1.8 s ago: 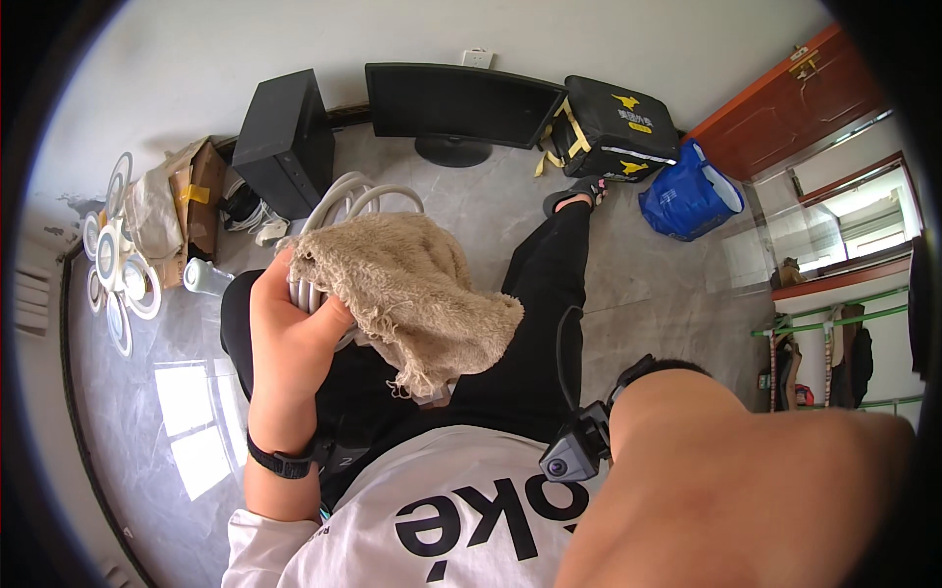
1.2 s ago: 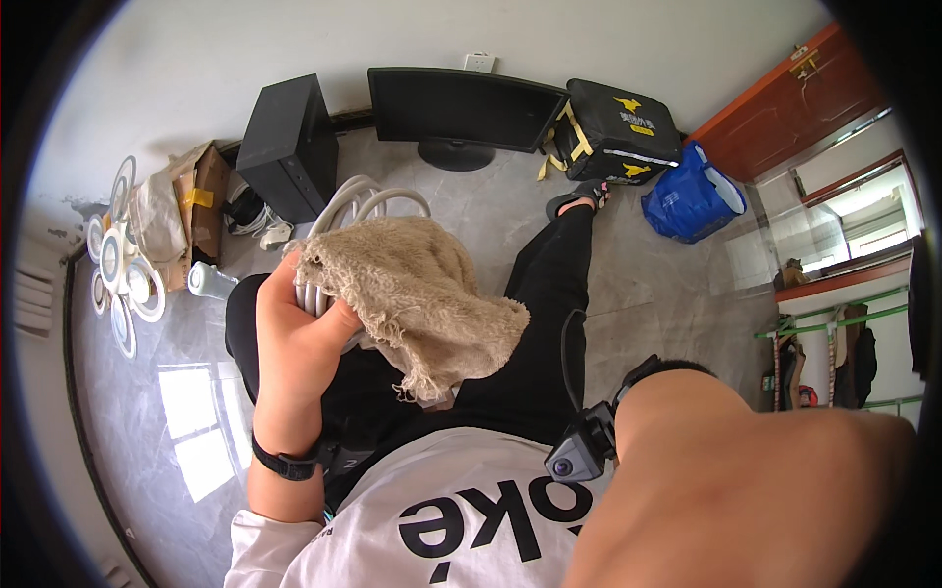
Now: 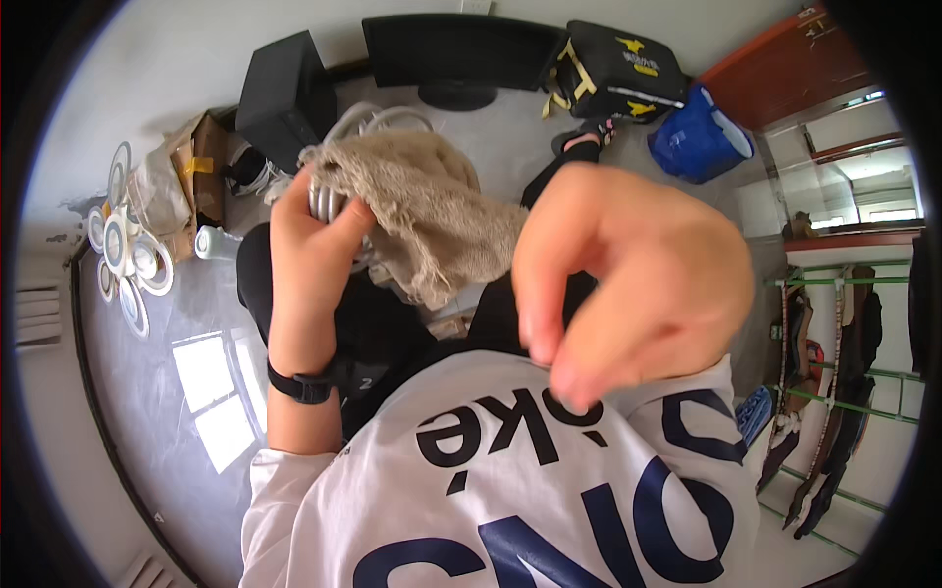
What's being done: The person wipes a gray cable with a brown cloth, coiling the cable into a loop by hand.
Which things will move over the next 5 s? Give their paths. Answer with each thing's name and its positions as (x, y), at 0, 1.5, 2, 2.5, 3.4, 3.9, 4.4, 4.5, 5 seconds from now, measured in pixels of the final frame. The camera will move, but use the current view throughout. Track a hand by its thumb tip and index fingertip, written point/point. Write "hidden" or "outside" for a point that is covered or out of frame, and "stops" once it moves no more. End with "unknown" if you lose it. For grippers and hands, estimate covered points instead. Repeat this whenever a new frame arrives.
gray power strip cable: (353, 129) (349, 141) (339, 144) (360, 114) (404, 141) (305, 173) (322, 155) (320, 158) (297, 160)
brown cloth: (424, 210) (423, 223) (421, 226) (440, 199) (630, 159) (430, 101) (425, 154) (426, 153) (332, 170)
left hand: (373, 186)/(369, 161) (377, 206)/(371, 181) (368, 200)/(362, 179) (387, 178)/(385, 156) (392, 124)/(387, 131) (281, 162)/(285, 171) (284, 150)/(308, 151) (283, 153)/(309, 152) (292, 167)/(305, 169)

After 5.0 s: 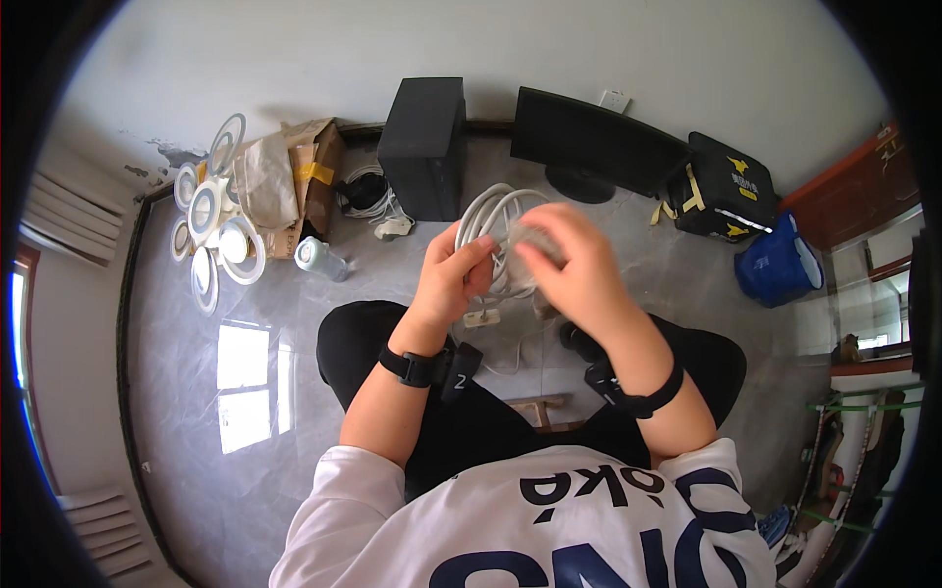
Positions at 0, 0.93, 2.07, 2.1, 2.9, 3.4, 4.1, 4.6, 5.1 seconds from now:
gray power strip cable: (489, 232) (518, 238) (509, 232) (510, 233) (514, 238) (513, 236) (512, 218) (471, 186) (426, 194)
brown cloth: (533, 262) (536, 297) (532, 308) (533, 310) (539, 316) (528, 305) (525, 302) (498, 251) (470, 254)
left hand: (483, 238)/(493, 244) (507, 266)/(525, 258) (509, 250)/(512, 260) (509, 252)/(512, 262) (504, 263)/(503, 274) (501, 264)/(500, 275) (528, 273)/(527, 247) (484, 210)/(480, 206) (438, 207)/(434, 207)
right hand: (532, 243)/(535, 221) (538, 269)/(528, 254) (537, 255)/(533, 239) (541, 251)/(537, 236) (542, 262)/(540, 249) (538, 265)/(535, 254) (529, 262)/(518, 239) (738, 299)/(734, 290) (682, 313)/(679, 308)

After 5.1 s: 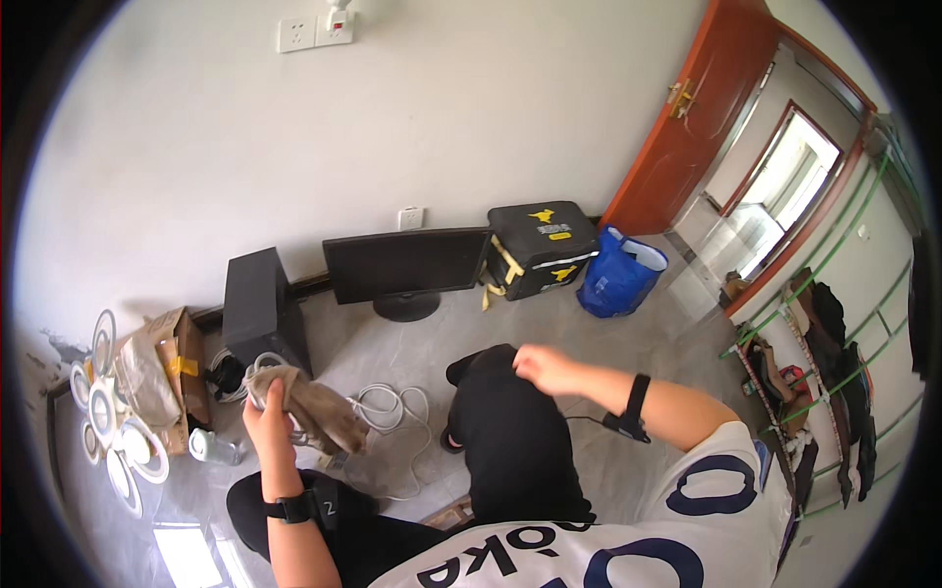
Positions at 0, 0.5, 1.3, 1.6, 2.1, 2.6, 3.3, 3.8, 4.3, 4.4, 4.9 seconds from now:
gray power strip cable: (265, 370) (192, 319) (141, 338) (180, 323) (200, 344) (218, 386) (207, 409) (217, 432) (244, 432) (259, 422) (285, 443)
brown cloth: (316, 409) (263, 368) (212, 364) (248, 365) (272, 391) (277, 431) (271, 452) (279, 484) (300, 478) (316, 472) (368, 415)
left hand: (276, 379)/(276, 379) (202, 319)/(205, 327) (154, 313)/(156, 323) (181, 314)/(185, 328) (204, 350)/(205, 351) (220, 405)/(216, 396) (231, 430)/(227, 419) (236, 456)/(235, 447) (280, 466)/(268, 448) (302, 463)/(284, 441) (250, 455)/(286, 462)
right hand: (523, 377)/(519, 374) (563, 486)/(563, 480) (575, 389)/(573, 376) (575, 464)/(573, 463) (387, 361)/(380, 356) (372, 395)/(371, 392) (463, 499)/(457, 498) (490, 525)/(471, 511) (347, 459)/(318, 424) (358, 464)/(332, 424) (369, 388)/(367, 369)

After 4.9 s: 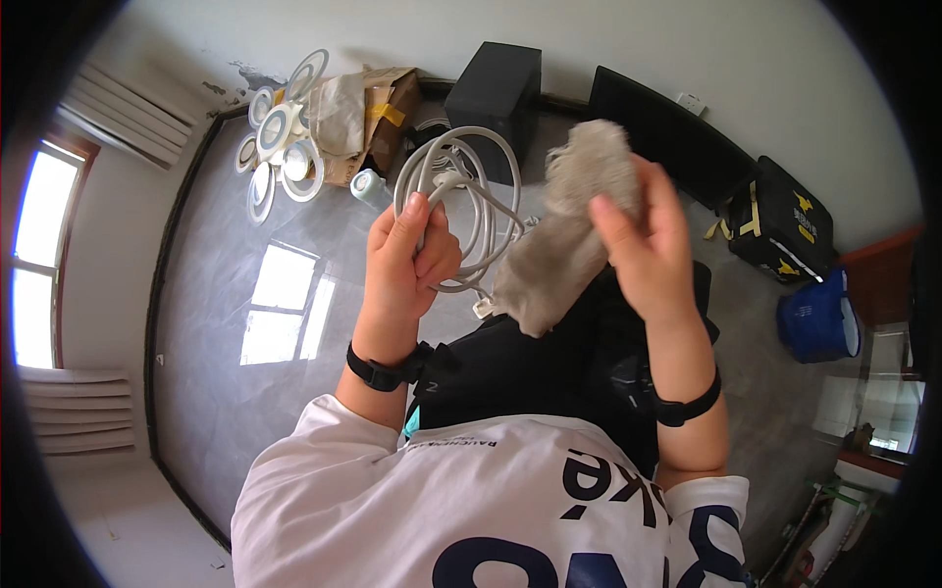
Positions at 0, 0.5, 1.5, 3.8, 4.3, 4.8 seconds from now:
gray power strip cable: (456, 203) (482, 206) (513, 219) (545, 218) (544, 219) (530, 216)
brown cloth: (571, 228) (578, 229) (590, 269) (602, 277) (595, 267) (628, 277)
left hand: (407, 195)/(442, 223) (444, 214)/(461, 252) (476, 224)/(498, 239) (537, 255)/(547, 260) (534, 256)/(547, 260) (488, 215)/(506, 235)
right hand: (593, 200)/(601, 182) (572, 215)/(587, 171) (566, 248)/(573, 227) (600, 233)/(601, 213) (602, 244)/(599, 227) (630, 228)/(633, 205)

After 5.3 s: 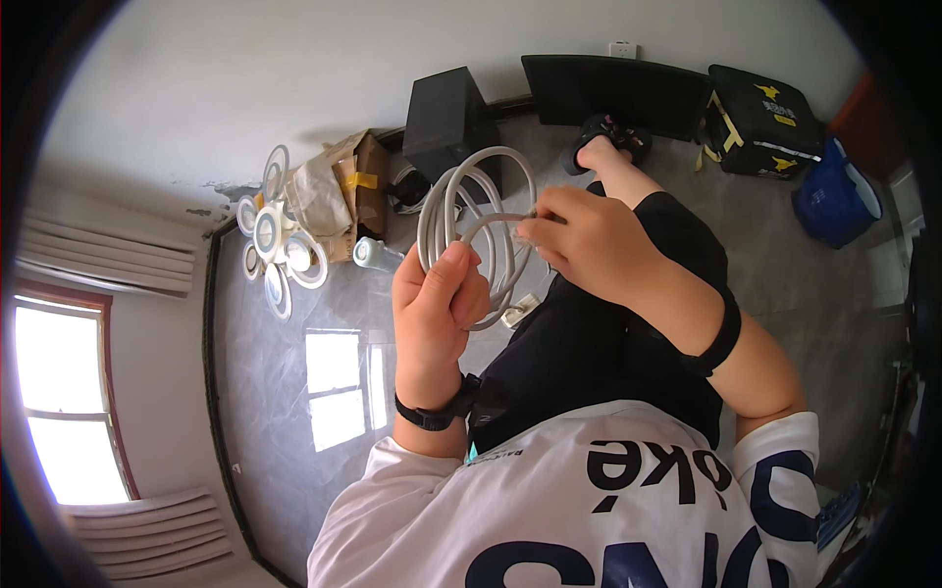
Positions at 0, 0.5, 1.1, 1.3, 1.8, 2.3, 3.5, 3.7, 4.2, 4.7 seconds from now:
gray power strip cable: (475, 223) (484, 225) (498, 230) (492, 231) (494, 232) (475, 225) (456, 217) (445, 222) (359, 203) (363, 196)
brown cloth: (560, 243) (531, 239) (587, 268) (583, 269) (587, 269) (519, 234) (569, 283) (581, 253) (598, 255) (568, 237)
left hand: (452, 247)/(469, 260) (481, 250)/(494, 264) (486, 250)/(496, 269) (487, 254)/(492, 271) (485, 258)/(493, 281) (470, 249)/(478, 266) (420, 244)/(457, 261) (390, 262)/(432, 272) (260, 304)/(296, 313) (286, 324)/(327, 301)
right hand: (544, 242)/(537, 235) (523, 243)/(520, 221) (534, 233)/(546, 214) (518, 226)/(526, 207) (528, 219)/(539, 199) (509, 242)/(512, 214) (500, 216)/(499, 204) (542, 184)/(543, 165) (533, 243)/(527, 206) (476, 166)/(478, 154)

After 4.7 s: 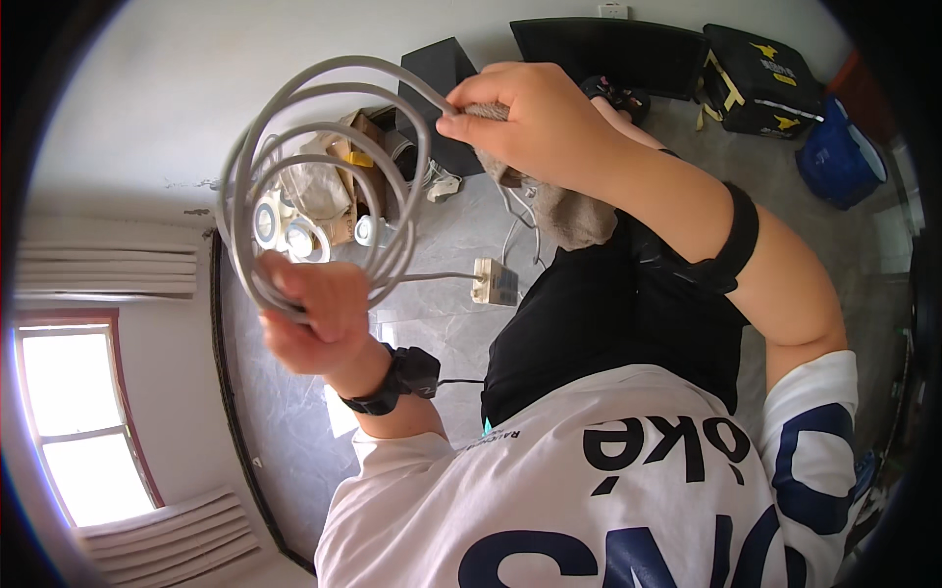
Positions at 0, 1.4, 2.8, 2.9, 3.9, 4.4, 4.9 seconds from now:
gray power strip cable: (327, 173) (399, 259) (400, 240) (400, 240) (404, 235) (434, 218) (454, 224)
brown cloth: (556, 198) (547, 238) (536, 163) (536, 166) (441, 227) (544, 222) (541, 217)
left hand: (257, 314)/(296, 286) (339, 341)/(435, 280) (327, 243)/(364, 284) (328, 244)/(365, 284) (354, 234)/(441, 257) (417, 248)/(452, 274) (426, 237)/(482, 251)
right hand: (449, 131)/(452, 119) (441, 190)/(434, 172) (472, 104)/(462, 82) (471, 106)/(462, 84) (442, 220)/(412, 196) (491, 170)/(442, 154) (521, 169)/(493, 164)

